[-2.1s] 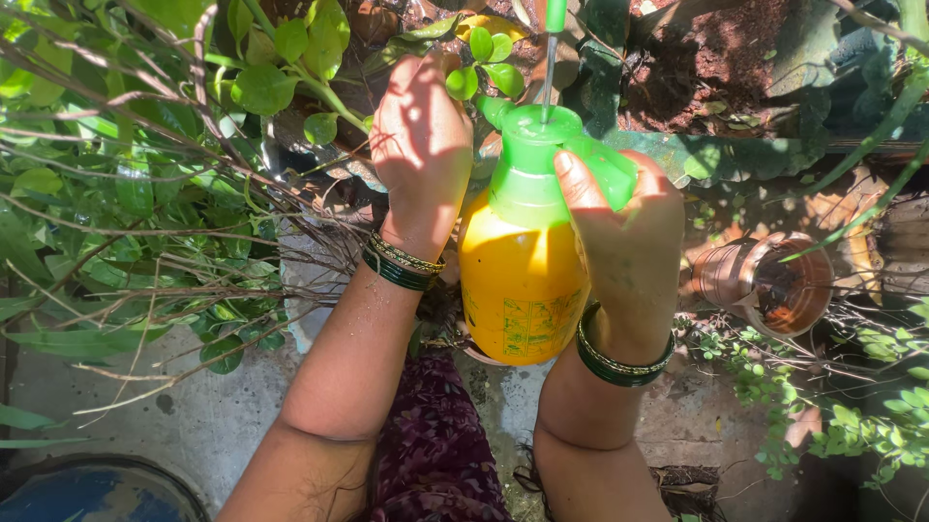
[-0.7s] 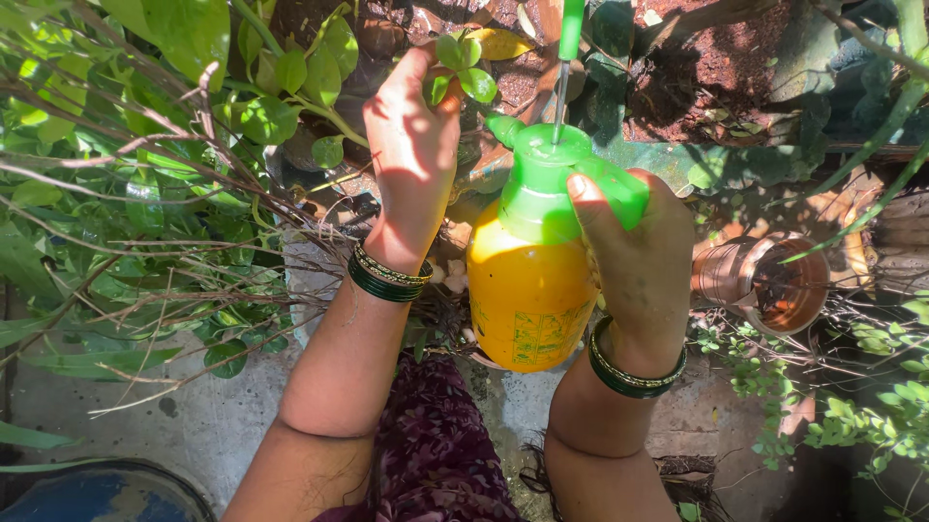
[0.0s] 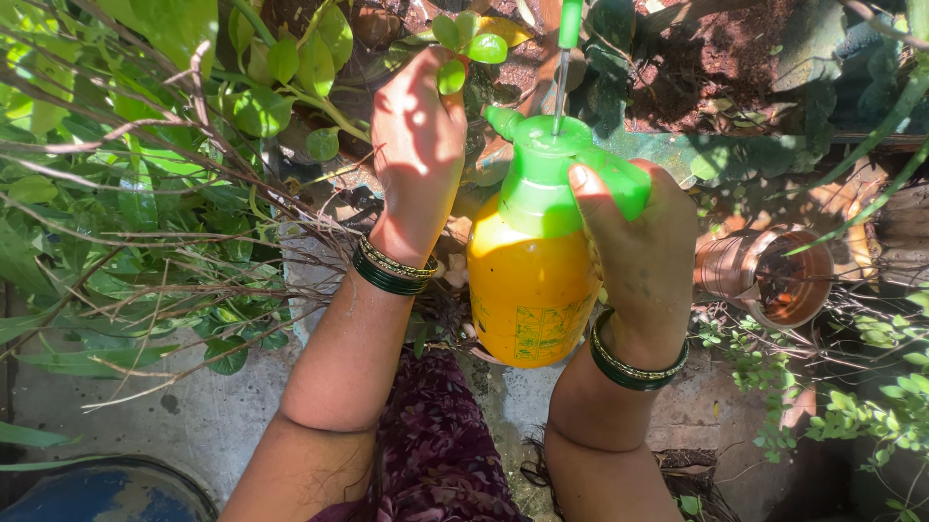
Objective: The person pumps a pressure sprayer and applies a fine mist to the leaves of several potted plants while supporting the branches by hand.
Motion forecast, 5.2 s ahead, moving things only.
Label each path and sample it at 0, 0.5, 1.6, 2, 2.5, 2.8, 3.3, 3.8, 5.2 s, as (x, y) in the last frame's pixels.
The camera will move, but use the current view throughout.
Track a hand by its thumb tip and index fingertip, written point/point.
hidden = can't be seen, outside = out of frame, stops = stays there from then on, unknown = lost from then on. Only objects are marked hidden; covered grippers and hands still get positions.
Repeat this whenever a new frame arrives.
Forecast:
right hand: (578, 177)/(598, 180) (578, 177)/(596, 183) (583, 174)/(594, 189) (586, 174)/(595, 194) (585, 173)/(596, 194) (585, 172)/(598, 193) (584, 169)/(595, 193) (588, 171)/(598, 194) (599, 168)/(610, 188)

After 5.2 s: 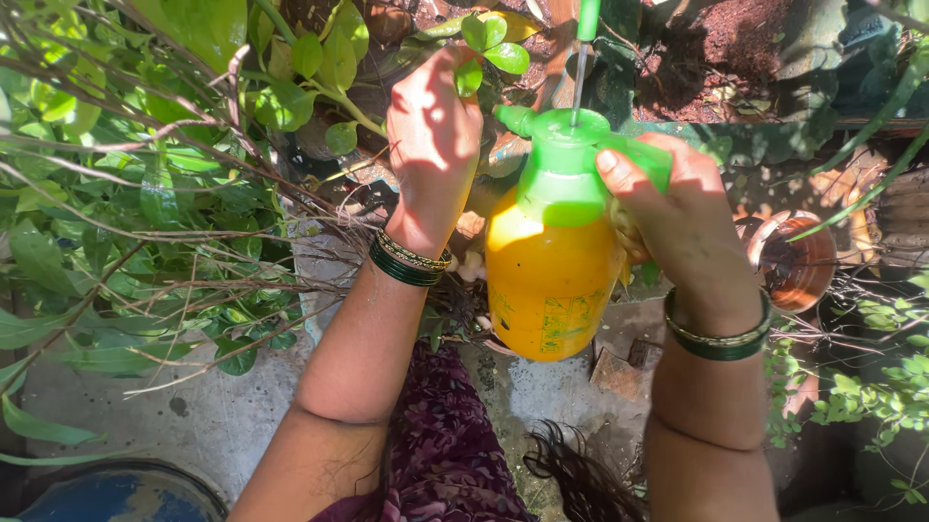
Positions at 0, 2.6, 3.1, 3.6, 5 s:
yellow and green pressure sprayer: (557, 233) (645, 48) (648, 29) (645, 36) (715, 81)
leafy plant sprig: (485, 55) (497, 84) (498, 105) (500, 96) (511, 119)
left hand: (460, 85)/(471, 46) (462, 107)/(477, 69) (471, 101)/(469, 75) (462, 103)/(469, 67) (481, 118)/(474, 80)
right hand: (612, 159)/(622, 179) outside outside outside (573, 26)/outside

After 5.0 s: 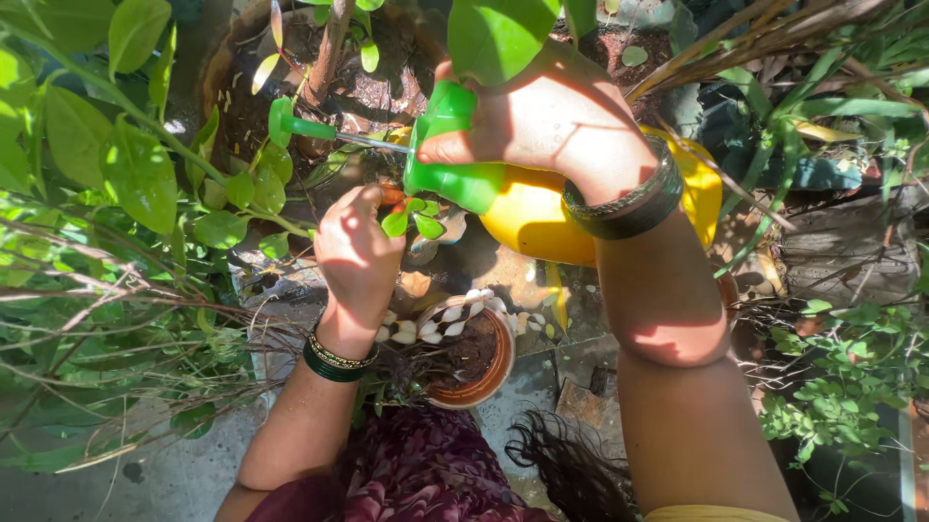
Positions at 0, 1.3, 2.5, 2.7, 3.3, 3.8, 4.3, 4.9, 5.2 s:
yellow and green pressure sprayer: (544, 186) (541, 210) (450, 301) (447, 301) (439, 299) (432, 293) (427, 303) stops
leafy plant sprig: (412, 216) (413, 191) stops
left hand: (387, 218)/(376, 190) (388, 211)/(387, 177) (387, 217)/(390, 183) (389, 216)/(388, 187) (390, 208)/(392, 177) (384, 210)/(383, 177) (383, 199)/(385, 176) (401, 207)/(389, 178) (398, 210)/(390, 182)
right hand: (427, 161)/(449, 96) (447, 167)/(468, 121) (468, 265)/(469, 277) (470, 269)/(450, 272) (448, 264)/(439, 280) (423, 269)/(427, 276) (422, 275)/(419, 303) (420, 272)/(427, 301) (416, 278)/(423, 303)

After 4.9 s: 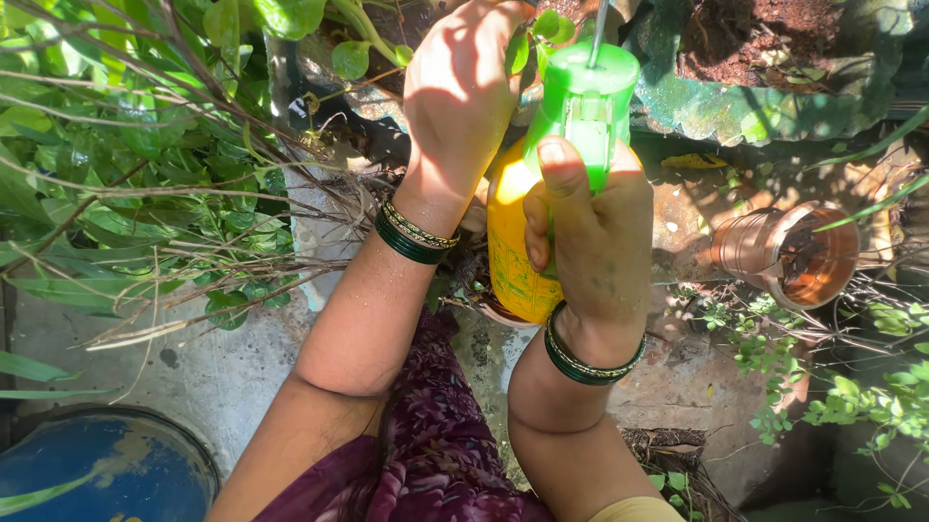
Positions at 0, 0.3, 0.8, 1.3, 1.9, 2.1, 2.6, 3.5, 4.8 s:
yellow and green pressure sprayer: (552, 191) (551, 191) (552, 209) (595, 209) (591, 198) (622, 204) (655, 296) outside (581, 366)
leafy plant sprig: (537, 39) (533, 43) (519, 9) (513, 19) outside outside (531, 3) (483, 43) (516, 27)
left hand: (514, 61)/(514, 7) (509, 64)/(514, 14) (488, 30)/outside (501, 34)/(492, 5) (497, 42)/(492, 1) (491, 35)/outside (501, 37)/outside (486, 65)/outside (395, 99)/(344, 57)
right hand: (556, 141)/(539, 189) (551, 148)/(535, 192) (615, 181)/(572, 189) (723, 130)/(635, 169) (749, 104)/(657, 166) (825, 149)/(696, 200) (781, 393)/(731, 355) outside (773, 472)/(688, 395)

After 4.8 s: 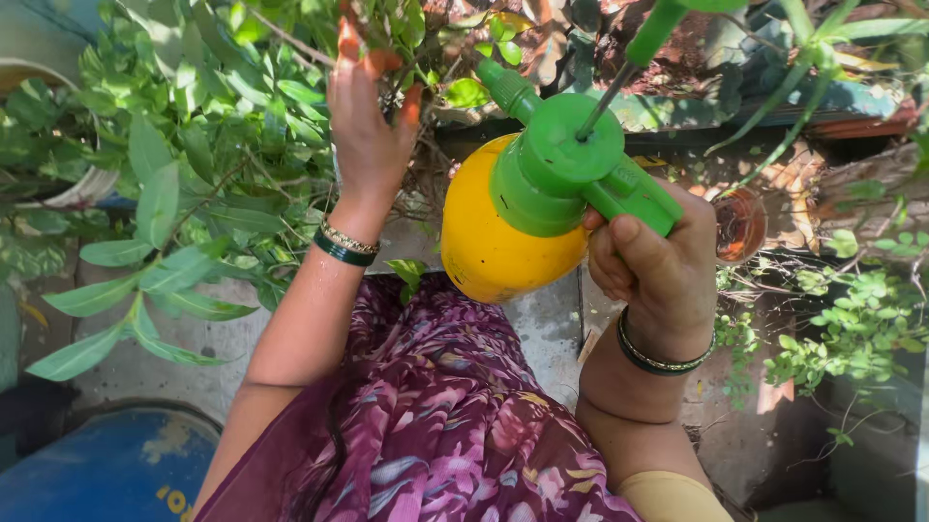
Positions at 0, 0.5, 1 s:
yellow and green pressure sprayer: (533, 196) (559, 160) (549, 168)
left hand: (414, 89)/(382, 59) (382, 51)/(329, 16) unknown
right hand: (627, 217)/(599, 218) (616, 221)/(603, 195) (625, 210)/(590, 202)

